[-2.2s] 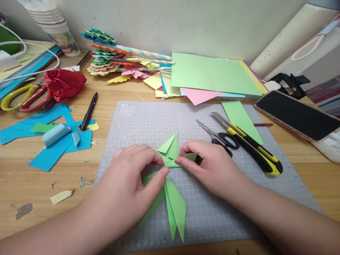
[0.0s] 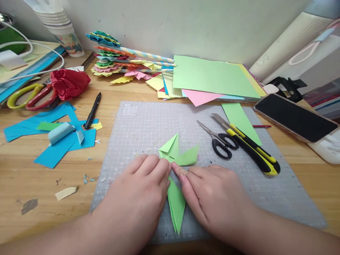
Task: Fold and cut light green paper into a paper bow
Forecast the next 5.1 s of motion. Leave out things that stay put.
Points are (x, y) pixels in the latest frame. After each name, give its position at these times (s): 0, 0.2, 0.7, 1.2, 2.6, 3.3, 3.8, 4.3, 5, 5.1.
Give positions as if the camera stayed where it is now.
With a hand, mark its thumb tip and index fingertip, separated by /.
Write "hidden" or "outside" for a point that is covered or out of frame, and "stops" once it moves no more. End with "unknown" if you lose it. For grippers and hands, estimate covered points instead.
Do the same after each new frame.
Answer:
light green folded paper bow: (172, 177) (173, 176) (171, 175) (168, 169) (171, 171) (173, 177) stops
left hand: (165, 185)/(166, 182) (162, 184)/(165, 180) (160, 183)/(172, 172) (165, 175)/(173, 167) (170, 164)/(171, 166) (167, 178)/(168, 183) (168, 171)/(164, 179) (167, 174)/(164, 180) (167, 175)/(164, 183) (166, 176)/(164, 183)
right hand: (182, 179)/(174, 171) (190, 172)/(193, 186) (193, 181)/(189, 176) (193, 189)/(182, 188) (183, 170)/(181, 174) (184, 174)/(181, 180) (183, 169)/(182, 177) (180, 166)/(188, 176) (182, 163)/(191, 170) (181, 164)/(191, 170)

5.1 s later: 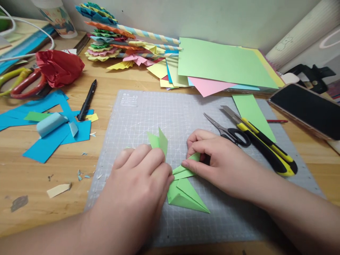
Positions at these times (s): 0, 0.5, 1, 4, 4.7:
light green folded paper bow: (176, 177) (169, 172) (167, 173) (167, 173) (169, 168)
left hand: (168, 174)/(166, 182) (162, 192)/(175, 177) (157, 197)/(174, 176) unknown
right hand: (185, 160)/(196, 168) (184, 160)/(193, 166) (183, 158)/(193, 165) (187, 158)/(198, 163) (188, 156)/(206, 162)

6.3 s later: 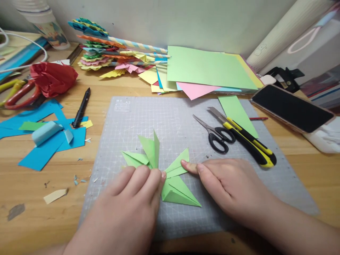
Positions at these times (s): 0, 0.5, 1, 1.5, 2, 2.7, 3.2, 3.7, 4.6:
light green folded paper bow: (166, 171) (164, 170) (165, 177) (159, 175) (152, 174) (165, 163) (167, 163) stops
left hand: (151, 202)/(159, 187) (153, 203)/(164, 183) (151, 180)/(162, 182) (138, 165)/(144, 161) (138, 170)/(137, 134) (153, 184)/(163, 161) (150, 165)/(155, 169) (152, 179)/(153, 185) (157, 165)/(156, 172)
right hand: (198, 165)/(190, 179) (183, 175)/(178, 181) (192, 169)/(180, 172) (160, 149)/(142, 118) (155, 168)/(161, 159) (179, 167)/(167, 163) (178, 167)/(170, 167) (182, 176)/(168, 171) (194, 176)/(173, 174)

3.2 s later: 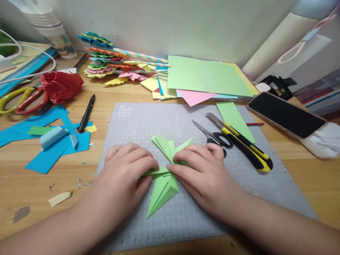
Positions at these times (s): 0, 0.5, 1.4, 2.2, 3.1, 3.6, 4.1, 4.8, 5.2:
left hand: (151, 169)/(156, 173) (154, 182)/(155, 188) (158, 169)/(157, 176) (166, 170)/(161, 177) (165, 169)/(163, 175) (164, 169)/(164, 175) (155, 167)/(151, 172) (155, 171)/(150, 172) (154, 163)/(149, 168)
right hand: (179, 171)/(171, 171) (182, 180)/(169, 175) (193, 180)/(174, 178) (202, 185)/(186, 182) (199, 197)/(179, 194) (196, 195)/(175, 181) (191, 188)/(175, 182) (185, 198)/(169, 189) (185, 198)/(169, 188)

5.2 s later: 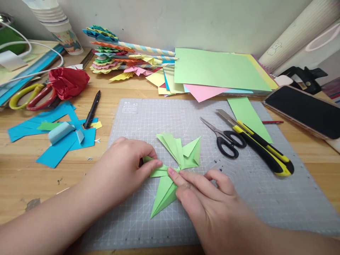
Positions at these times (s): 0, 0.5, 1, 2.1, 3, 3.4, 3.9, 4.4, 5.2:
light green folded paper bow: (174, 166) (174, 166) (174, 167) (175, 168) (176, 169) (175, 172) (173, 169) (191, 183) (190, 163)
left hand: (159, 162)/(153, 167) (158, 162)/(153, 166) (154, 155)/(146, 159) (149, 158)/(149, 157) (155, 175)/(157, 174) (154, 177)/(161, 176) (169, 202)/(163, 192) (156, 195)/(151, 177) (172, 152)/(161, 143)
right hand: (191, 199)/(174, 188) (201, 199)/(180, 196) (195, 202)/(178, 190) (198, 195)/(174, 175) (201, 194)/(177, 180) (229, 171)/(208, 165) (205, 168)/(187, 154) (222, 172)/(216, 163) (205, 156)/(189, 150)

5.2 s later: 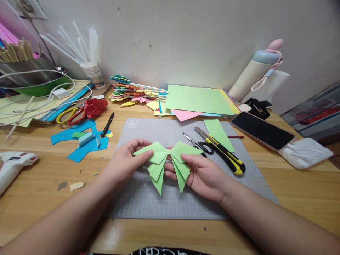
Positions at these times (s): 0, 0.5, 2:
light green folded paper bow: (168, 159) (176, 154) (158, 171)
left hand: (156, 150)/(152, 146) (151, 157)/(151, 150) (149, 163)/(143, 157)
right hand: (179, 155)/(169, 151) (183, 163)/(174, 148) (181, 168)/(170, 158)

